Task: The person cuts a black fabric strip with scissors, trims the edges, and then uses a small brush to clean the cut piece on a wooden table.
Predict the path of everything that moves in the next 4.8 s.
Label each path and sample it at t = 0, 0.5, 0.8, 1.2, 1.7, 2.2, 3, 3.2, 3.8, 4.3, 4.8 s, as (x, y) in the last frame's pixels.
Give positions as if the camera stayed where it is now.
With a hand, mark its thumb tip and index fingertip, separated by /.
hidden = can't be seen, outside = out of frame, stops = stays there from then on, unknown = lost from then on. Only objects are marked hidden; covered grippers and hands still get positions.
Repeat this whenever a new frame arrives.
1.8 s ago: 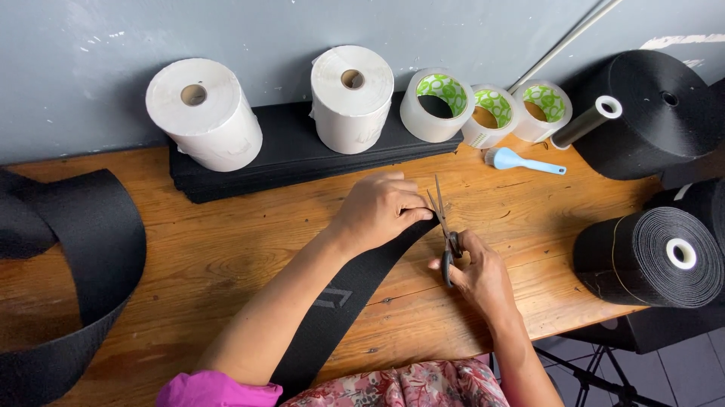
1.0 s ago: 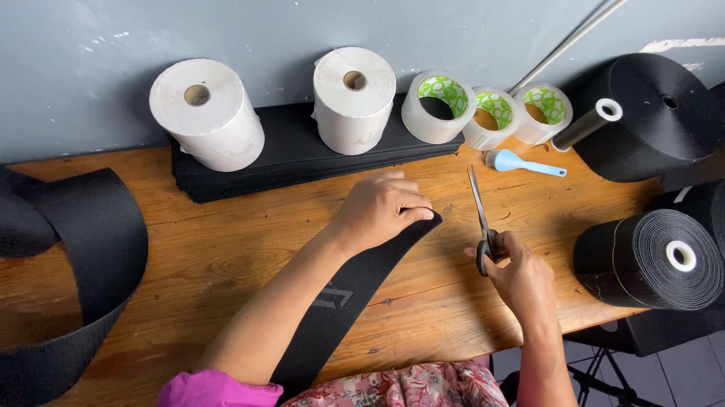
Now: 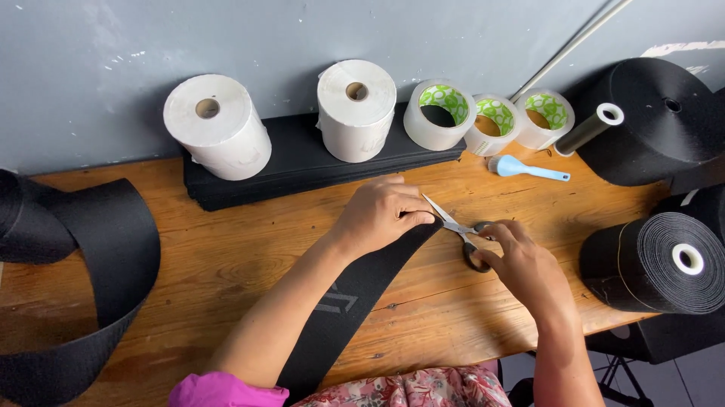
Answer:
black fabric strip with logo: (339, 301) (339, 299) (338, 298) (324, 296) (324, 284) (331, 262) (382, 224) (400, 206) (406, 189) (404, 185) (386, 219)
left hand: (434, 216)/(436, 214) (433, 208)/(433, 204) (434, 206)/(436, 198) (419, 218)/(406, 145) (296, 178)/(307, 99) unknown
right hand: (479, 255)/(483, 237) (421, 225)/(434, 244) (422, 220)/(437, 242) (423, 213)/(426, 236) (420, 203)/(424, 230) (434, 189)/(431, 213) (516, 164)/(508, 195) (547, 161)/(538, 188) (555, 160)/(546, 176) (554, 161)/(547, 179) (543, 235)/(541, 247)

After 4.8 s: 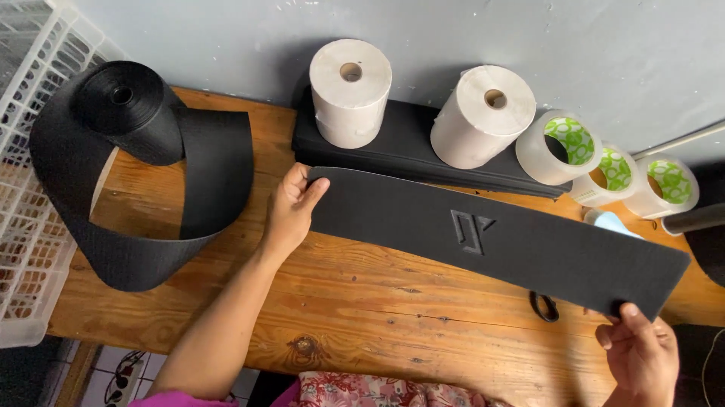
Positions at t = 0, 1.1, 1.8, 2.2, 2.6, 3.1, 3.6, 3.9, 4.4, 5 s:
black fabric strip with logo: (472, 232) (460, 282) (458, 295) (463, 290) (468, 263) (413, 218) (357, 233) (368, 237) (364, 247) (367, 261)
left hand: (325, 180)/(323, 185) (350, 206)/(336, 213) (357, 209)/(354, 173) (401, 250)/(399, 201) (436, 296)/(413, 303) (362, 209)/(363, 187) (330, 211)/(338, 203) (344, 217)/(352, 215) (336, 225)/(357, 227) (346, 263)/(350, 251)
right hand: (627, 307)/(621, 318) (480, 251)/(476, 228) (385, 210)/(387, 213) (428, 163)/(426, 172) (522, 118)/(506, 126) (605, 132)/(577, 149) (483, 264)/(482, 261) (486, 259)/(495, 250) (490, 263)/(489, 257) (497, 256)/(498, 260)

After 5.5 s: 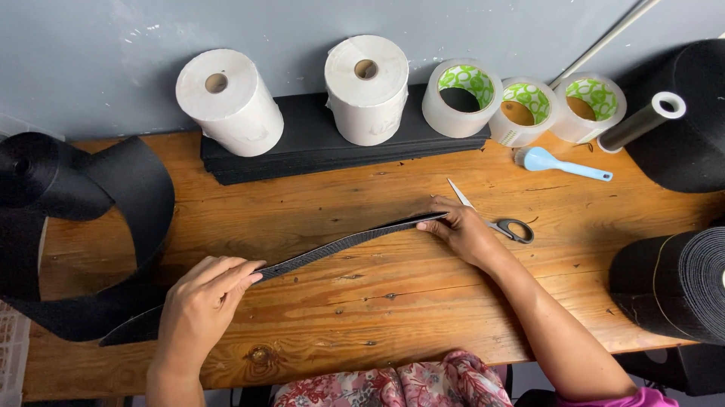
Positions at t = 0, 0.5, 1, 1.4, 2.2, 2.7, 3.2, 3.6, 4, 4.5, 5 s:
black fabric strip with logo: (272, 271) (268, 272) (263, 262) (293, 248) (313, 275) (301, 289) (298, 290) (296, 291) (299, 293) (298, 294) (296, 288)
left hand: (254, 277)/(262, 264) (256, 276)/(261, 263) (354, 246)/(351, 216) (330, 223)/(315, 213) (260, 276)/(240, 275) (407, 200)/(401, 186) (394, 189)/(379, 207) (391, 188)/(383, 202) (391, 190)/(385, 202) (391, 189)/(386, 202) (391, 185)/(374, 204)
right hand: (418, 223)/(432, 229) (420, 222)/(436, 225) (420, 222)/(418, 220) (423, 223)/(417, 223) (436, 221)/(448, 226) (417, 228)/(419, 229) (410, 223)/(418, 217) (413, 223)/(424, 225) stops

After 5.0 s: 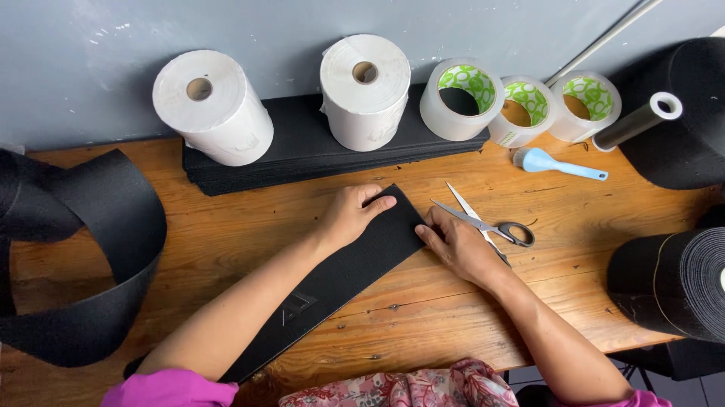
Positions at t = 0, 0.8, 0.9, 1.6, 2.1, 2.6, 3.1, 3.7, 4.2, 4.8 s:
black-handled scissors: (485, 226) (485, 226) (485, 226) (485, 226) (485, 226) (485, 226) (485, 226) (485, 226) (484, 227) (470, 254)
left hand: (392, 194)/(375, 214) (384, 199)/(354, 216) (384, 200)/(356, 216) (381, 202)/(354, 219) (381, 216)/(372, 215) (375, 229)/(372, 219) (383, 213)/(374, 215) stops
right hand: (420, 230)/(427, 233) (446, 201)/(430, 215) (444, 203)/(429, 218) (418, 227)/(425, 235) (433, 219)/(427, 232) (442, 231)/(433, 223) (415, 229)/(411, 206) (456, 222)/(459, 212) (496, 265)/(515, 240) (460, 289)/(453, 276)

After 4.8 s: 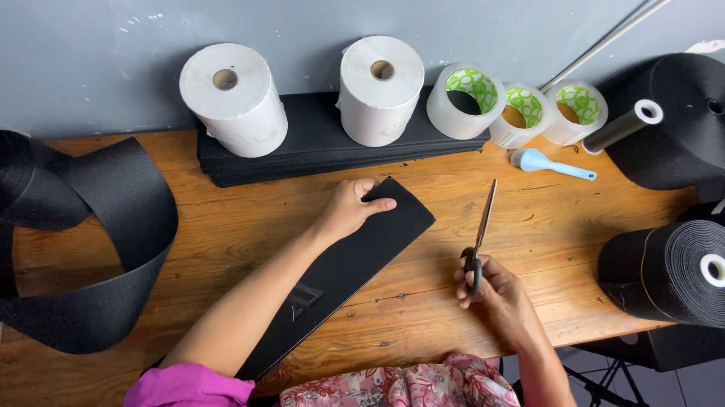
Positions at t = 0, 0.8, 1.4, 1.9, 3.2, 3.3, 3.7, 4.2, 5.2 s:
black-handled scissors: (476, 246) (442, 247) (442, 245) stops
right hand: (470, 276)/(462, 265) (440, 272)/(425, 270) (437, 270)/(427, 270) stops

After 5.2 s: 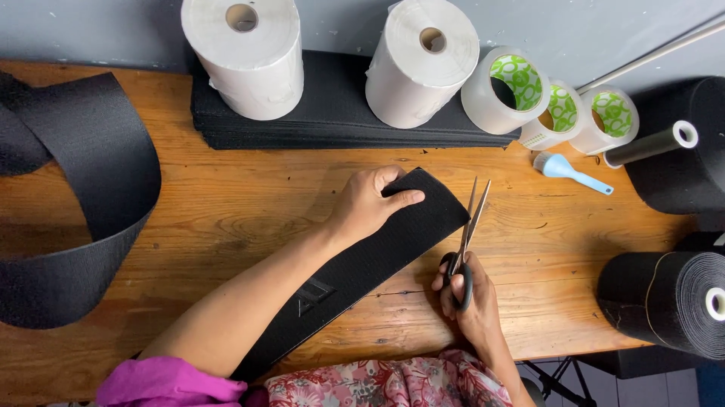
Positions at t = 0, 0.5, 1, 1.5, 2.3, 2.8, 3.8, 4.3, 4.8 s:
black-handled scissors: (464, 246) (463, 247) (462, 245) (462, 247) (463, 247) (467, 250) (473, 257) (473, 257) (482, 262)
left hand: (423, 195)/(416, 192) (423, 196)/(414, 196) (422, 196)/(415, 195) (422, 196)/(416, 194) (423, 197)/(416, 194) (424, 197)/(417, 196) (425, 205)/(422, 198) (425, 205)/(419, 203) (427, 207)/(415, 207)
right hand: (457, 276)/(444, 271) (455, 274)/(443, 270) (452, 273)/(443, 273) (453, 274)/(443, 275) (456, 273)/(444, 277) (463, 277)/(453, 286) (470, 288)/(475, 299) (469, 289)/(480, 303) (482, 298)/(490, 304)

